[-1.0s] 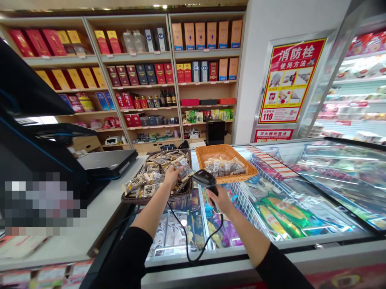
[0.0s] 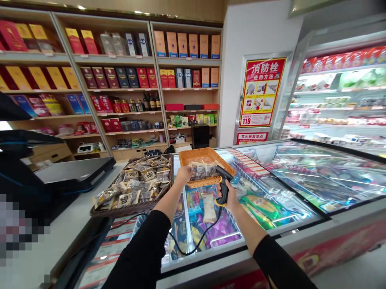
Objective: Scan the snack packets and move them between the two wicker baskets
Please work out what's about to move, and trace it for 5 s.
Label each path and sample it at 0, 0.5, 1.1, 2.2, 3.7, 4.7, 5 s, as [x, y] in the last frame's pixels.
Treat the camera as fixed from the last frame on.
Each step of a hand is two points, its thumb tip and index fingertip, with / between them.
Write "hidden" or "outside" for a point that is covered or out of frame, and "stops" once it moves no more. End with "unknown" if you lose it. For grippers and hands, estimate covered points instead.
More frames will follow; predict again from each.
black and yellow barcode scanner: [224, 182] [223, 181] [196, 187] [183, 194] [221, 181] [197, 189] [197, 189]
small snack packet: hidden hidden [154, 177] [163, 174] [195, 167] hidden hidden
small snack packet: hidden hidden hidden hidden hidden [143, 183] [157, 176]
left hand: [196, 173]/[191, 172] [189, 174]/[188, 169] [164, 180]/[157, 183] [160, 171]/[157, 173] [195, 172]/[190, 170] [153, 183]/[147, 175] [157, 184]/[155, 173]
right hand: [225, 180]/[221, 183] [225, 179]/[220, 181] [197, 184]/[194, 195] [180, 199]/[182, 200] [223, 180]/[218, 184] [198, 186]/[194, 192] [198, 186]/[194, 192]

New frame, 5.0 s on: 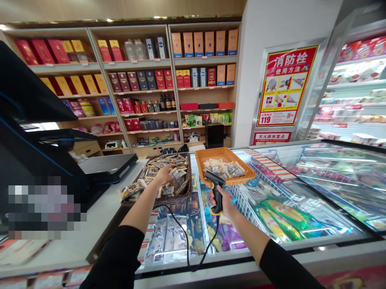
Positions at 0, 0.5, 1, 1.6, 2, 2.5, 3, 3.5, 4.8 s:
black and yellow barcode scanner: [216, 188] [216, 188] [216, 185] [210, 187] [216, 187] [239, 182] [240, 180] [231, 185] [215, 187]
small snack packet: [176, 173] [175, 165] [185, 170] [186, 168] [186, 166] [215, 168] [213, 169] hidden hidden
left hand: [176, 180]/[174, 170] [176, 167]/[172, 168] [187, 168]/[185, 169] [187, 167]/[184, 171] [186, 167]/[182, 173] [212, 171]/[212, 170] [211, 171]/[206, 171] [184, 176]/[183, 171] [192, 169]/[186, 171]
right hand: [217, 185]/[213, 190] [218, 185]/[214, 191] [215, 188]/[213, 190] [209, 194]/[209, 196] [216, 189]/[214, 193] [242, 181]/[237, 186] [242, 179]/[234, 183] [233, 182]/[227, 187] [212, 192]/[213, 195]

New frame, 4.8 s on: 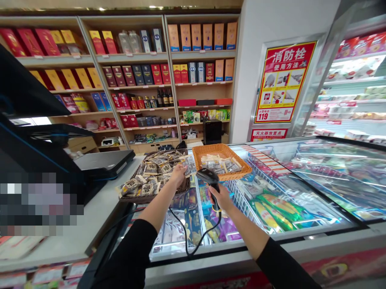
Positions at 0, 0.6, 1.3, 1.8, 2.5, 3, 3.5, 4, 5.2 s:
black and yellow barcode scanner: [211, 182] [211, 183] [238, 177] [240, 176] [225, 177] [220, 179] [215, 182] [215, 178] [215, 179]
small snack packet: [185, 168] [185, 168] [211, 162] [212, 164] hidden hidden hidden hidden hidden
small snack packet: hidden hidden hidden hidden [171, 167] [176, 173] [174, 170] [194, 157] [194, 159]
left hand: [189, 165]/[183, 167] [190, 165]/[185, 167] [209, 166]/[211, 164] [208, 163]/[208, 160] [175, 170]/[171, 170] [175, 178]/[174, 176] [169, 172]/[172, 171] [195, 158]/[191, 158] [195, 161]/[192, 161]
right hand: [209, 187]/[209, 190] [210, 185]/[210, 189] [240, 175]/[235, 182] [242, 173]/[236, 177] [225, 175]/[222, 179] unknown

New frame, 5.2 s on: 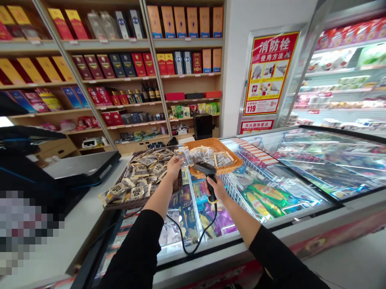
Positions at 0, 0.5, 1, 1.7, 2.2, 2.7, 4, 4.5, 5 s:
black and yellow barcode scanner: [208, 175] [228, 173] [210, 175] [207, 180] [206, 180] [203, 178] [213, 175] [227, 171] [207, 170]
small snack packet: [186, 157] [205, 158] hidden hidden hidden hidden hidden hidden hidden
small snack packet: hidden hidden hidden [169, 176] [171, 175] [171, 155] [183, 156] [201, 160] hidden
left hand: [186, 158]/[183, 158] [204, 161]/[202, 155] [168, 176]/[166, 169] [173, 172]/[171, 173] [175, 175]/[169, 175] [176, 159]/[172, 156] [184, 159]/[184, 158] [198, 167]/[199, 161] [170, 176]/[164, 171]
right hand: [208, 177]/[208, 181] [229, 170]/[226, 174] [210, 174]/[208, 178] [207, 177]/[206, 182] [206, 177]/[204, 182] [202, 182]/[201, 185] [213, 174]/[210, 177] [230, 171]/[224, 172] [209, 169]/[204, 172]

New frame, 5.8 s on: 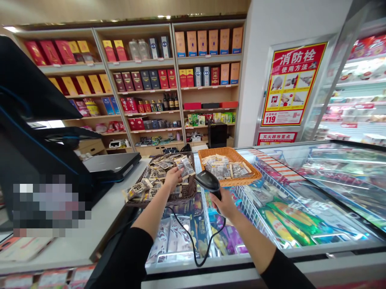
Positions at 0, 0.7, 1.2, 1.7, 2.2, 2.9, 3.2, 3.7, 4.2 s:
black and yellow barcode scanner: [211, 185] [214, 185] [250, 182] [249, 182] [218, 188] stops
small snack packet: [185, 167] [186, 166] [224, 168] [216, 170] hidden hidden hidden hidden hidden
small snack packet: hidden hidden hidden hidden [178, 178] [177, 172] [182, 177] [179, 179] [183, 165]
left hand: [185, 168]/[185, 167] [188, 169]/[186, 168] [222, 171]/[222, 166] [208, 168]/[209, 166] [177, 185]/[175, 177] [173, 168]/[174, 170] [183, 181]/[181, 179] [175, 178]/[175, 178] [182, 166]/[181, 166]
right hand: [209, 193]/[211, 197] [213, 190]/[213, 194] [254, 181]/[246, 183] [253, 181]/[246, 183] [219, 185]/[215, 189] stops

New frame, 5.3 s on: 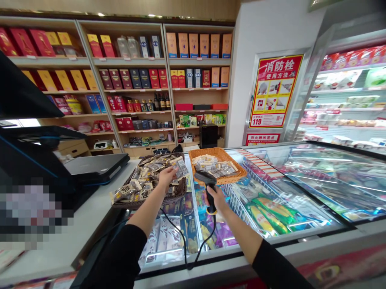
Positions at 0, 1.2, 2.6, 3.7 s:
black and yellow barcode scanner: [208, 185] [222, 181] [201, 189] [235, 181]
small snack packet: hidden [168, 174] [178, 171] [210, 169]
left hand: [181, 168]/[178, 171] [171, 177]/[171, 175] [178, 179]/[179, 171] [206, 173]/[209, 168]
right hand: [208, 187]/[207, 192] [223, 179]/[219, 183] [199, 197]/[201, 199] [238, 180]/[233, 185]

